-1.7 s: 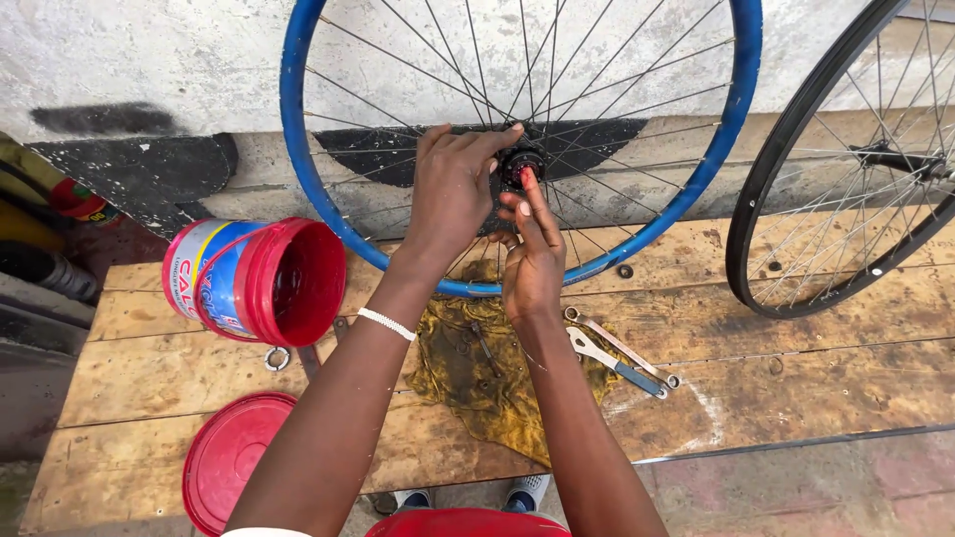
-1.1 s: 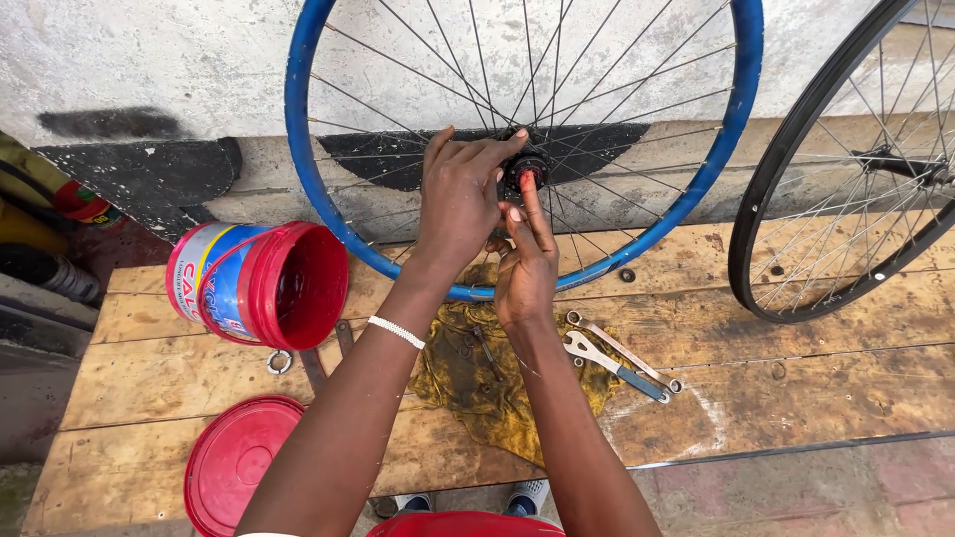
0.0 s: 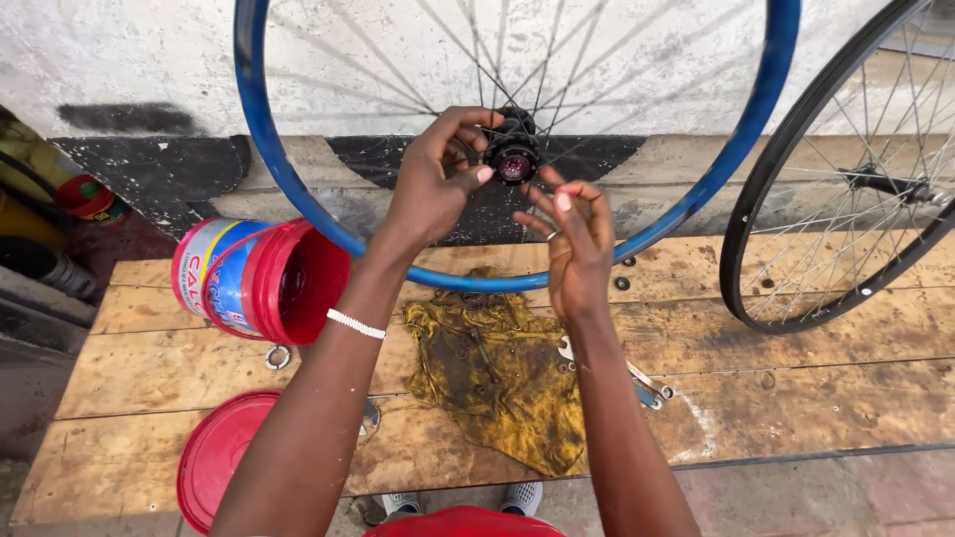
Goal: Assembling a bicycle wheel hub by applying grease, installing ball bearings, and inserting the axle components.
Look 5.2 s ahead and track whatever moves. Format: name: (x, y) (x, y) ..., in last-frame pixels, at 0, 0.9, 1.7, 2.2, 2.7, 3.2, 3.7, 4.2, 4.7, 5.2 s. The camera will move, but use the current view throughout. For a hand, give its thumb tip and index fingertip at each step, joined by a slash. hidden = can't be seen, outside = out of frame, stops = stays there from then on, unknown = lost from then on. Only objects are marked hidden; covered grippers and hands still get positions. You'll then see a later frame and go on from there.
blue-rimmed bicycle wheel: (512, 145) (524, 166) stops
left hand: (488, 167)/(494, 118) (524, 203)/(502, 188) (525, 207)/(513, 198) (523, 209)/(513, 199) (527, 208)/(515, 202) (463, 296)/(457, 272) (482, 364)/(473, 326) (479, 370)/(472, 327) (470, 318)/(466, 304) (481, 185)/(487, 172)
right hand: (563, 200)/(567, 190) (567, 168)/(582, 154) (531, 216)/(549, 206) (541, 210)/(551, 207) (543, 223)/(558, 214) (523, 289)/(528, 276) (530, 361)/(518, 352) (536, 367)/(514, 355) (533, 312)/(537, 309) (510, 226)/(540, 185)

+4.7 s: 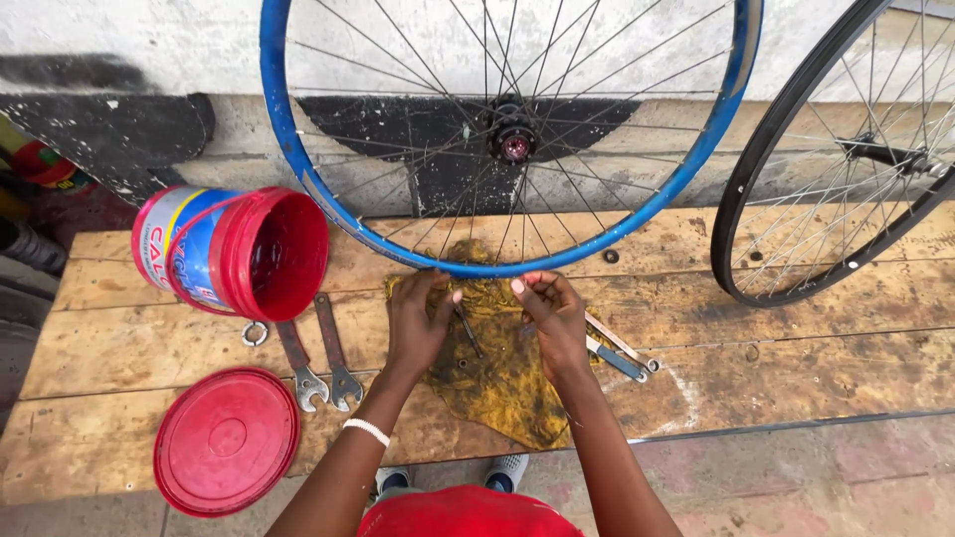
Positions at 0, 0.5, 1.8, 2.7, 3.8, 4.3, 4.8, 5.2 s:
left hand: (454, 290)/(449, 275) (464, 148)/(470, 133) (457, 148)/(466, 136) stops
right hand: (519, 283)/(523, 280) (494, 193)/(526, 147) (507, 191)/(516, 149) (493, 199)/(513, 149) (492, 198)/(519, 148) (480, 202)/(512, 149) (510, 195)/(525, 150) (526, 182)/(516, 144)

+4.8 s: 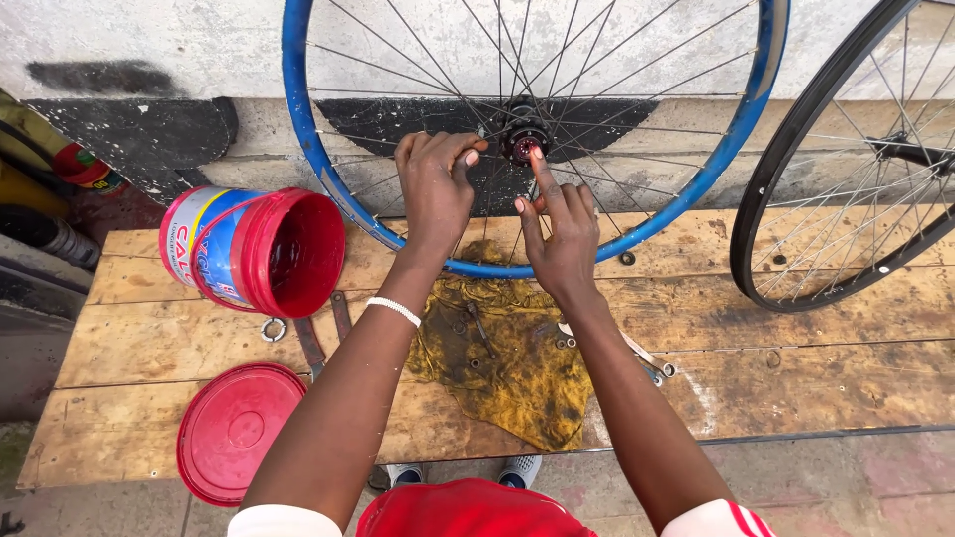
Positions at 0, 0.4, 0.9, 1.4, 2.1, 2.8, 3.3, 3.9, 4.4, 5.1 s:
left hand: (472, 151)/(484, 144) (472, 152)/(484, 145) (472, 152)/(482, 145) (472, 152)/(482, 145) (472, 151)/(482, 144) (472, 167)/(471, 139) (489, 306)/(492, 295) (488, 229)/(470, 194) (538, 173)/(502, 188) (517, 164)/(487, 181)
right hand: (521, 198)/(537, 153) (537, 185)/(528, 147) (517, 206)/(520, 168) (513, 203)/(530, 155) (503, 203)/(531, 151) (521, 261)/(519, 245) (560, 319)/(561, 307) (516, 290)/(524, 291) (494, 289)/(513, 294) (599, 272)/(600, 270)

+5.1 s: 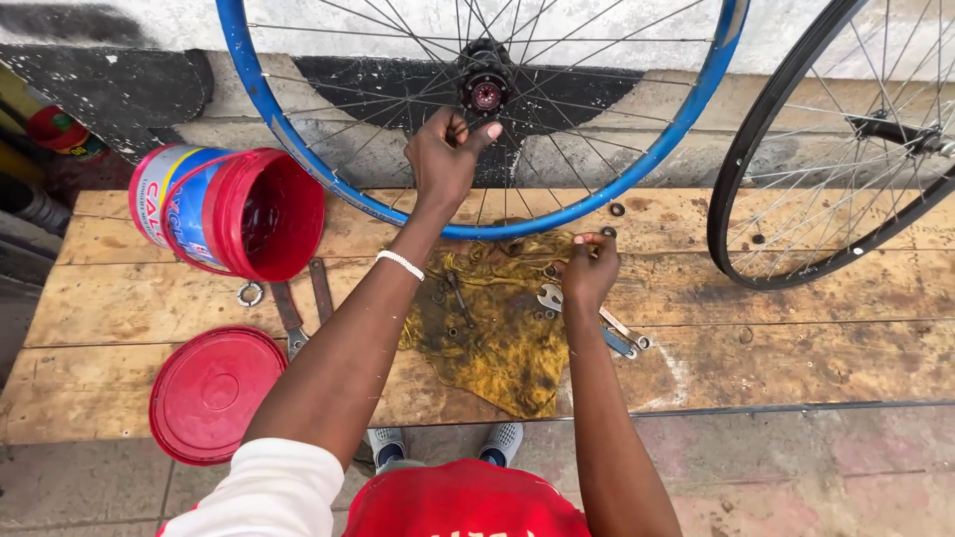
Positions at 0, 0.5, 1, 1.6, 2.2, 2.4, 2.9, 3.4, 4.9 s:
blue-rimmed bicycle wheel: (485, 78) (490, 83) (487, 92) (465, 90) stops
small frayed yellow rag: (510, 228) (509, 237) (555, 236) (462, 256) (442, 241) (443, 235) (467, 257) (482, 266) (467, 250)
left hand: (495, 124)/(464, 140) (501, 131)/(469, 148) (498, 136)/(469, 151) (485, 241)/(471, 223) (428, 201)/(455, 214) (434, 204)/(451, 212) (438, 213)/(473, 221) (512, 265)/(467, 240) (450, 188)/(468, 203)
right hand: (578, 241)/(579, 240) (494, 259)/(531, 245) (579, 229)/(585, 235) (469, 234)/(464, 221) (496, 215)/(444, 220) (509, 216)/(444, 221) (570, 167)/(540, 155) (547, 172)/(510, 168) (498, 196)/(484, 201)

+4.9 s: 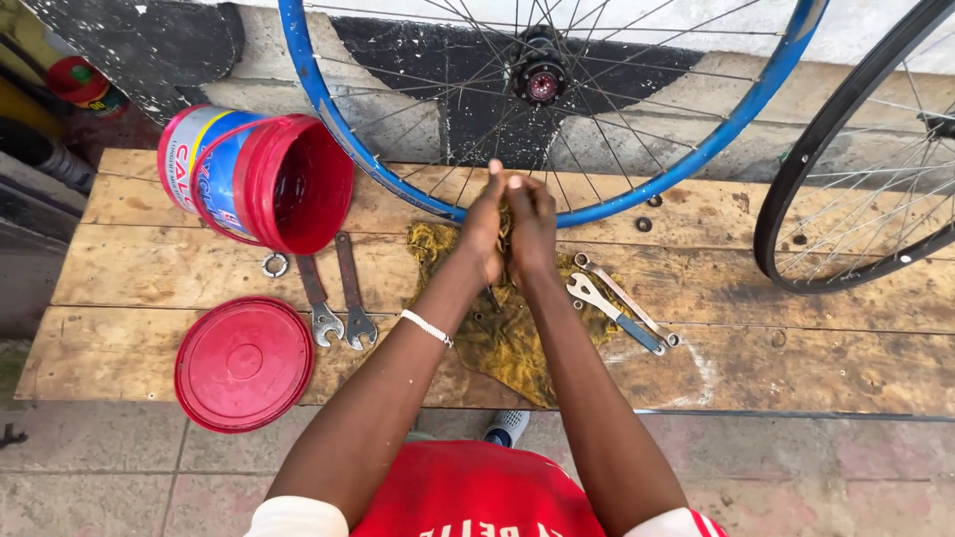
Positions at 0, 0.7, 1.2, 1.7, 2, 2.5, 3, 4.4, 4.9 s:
small frayed yellow rag: (504, 231) (489, 235) (475, 230) (448, 280) (518, 220) (514, 227) (478, 207) (483, 206) (506, 258)
left hand: (496, 165)/(509, 182) (447, 193)/(465, 196) (484, 219)/(510, 225) (478, 202)/(506, 208) (506, 158)/(519, 187) (490, 204)/(499, 206) (490, 193)/(480, 181) (485, 192)/(490, 193) (513, 233)/(531, 235)
right hand: (540, 176)/(524, 180) (484, 246)/(470, 230) (455, 229)/(455, 209) (442, 312)/(431, 290) (545, 192)/(548, 174) (542, 188)/(527, 192) (565, 178)/(493, 185) (588, 166)/(497, 137) (530, 181)/(513, 167)

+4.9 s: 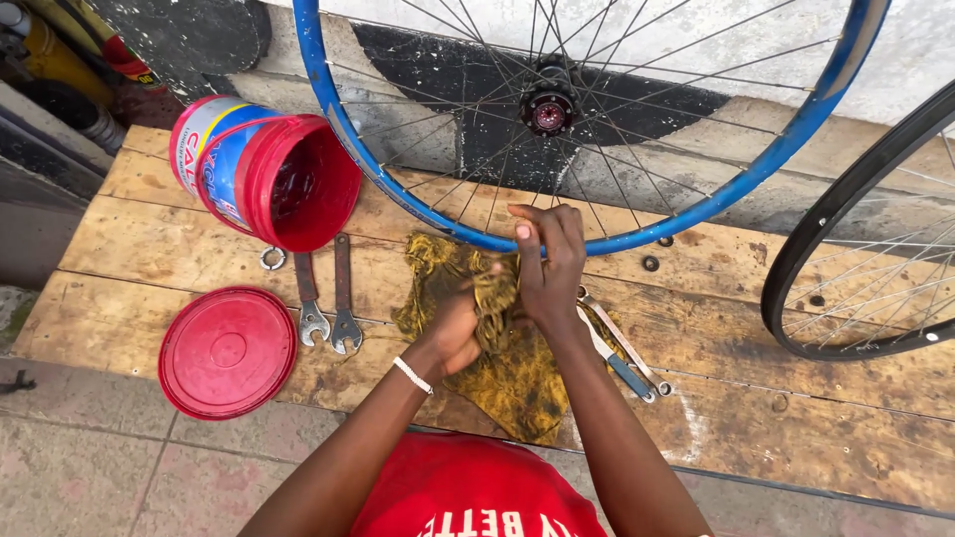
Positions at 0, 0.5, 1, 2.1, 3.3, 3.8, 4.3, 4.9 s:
small frayed yellow rag: (494, 295) (506, 271) (491, 261) (671, 286) (616, 301) stops
left hand: (505, 271)/(524, 274) (518, 256)/(546, 264) (472, 230)/(522, 246) (460, 286)/(467, 271) (515, 90)/(522, 136) stops
right hand: (523, 224)/(510, 207) (588, 232)/(551, 154) (546, 220)/(522, 200) (705, 242)/(669, 244) (552, 173)/(542, 124) (536, 178)/(531, 142) (547, 169)/(546, 132) (546, 178)/(543, 126)

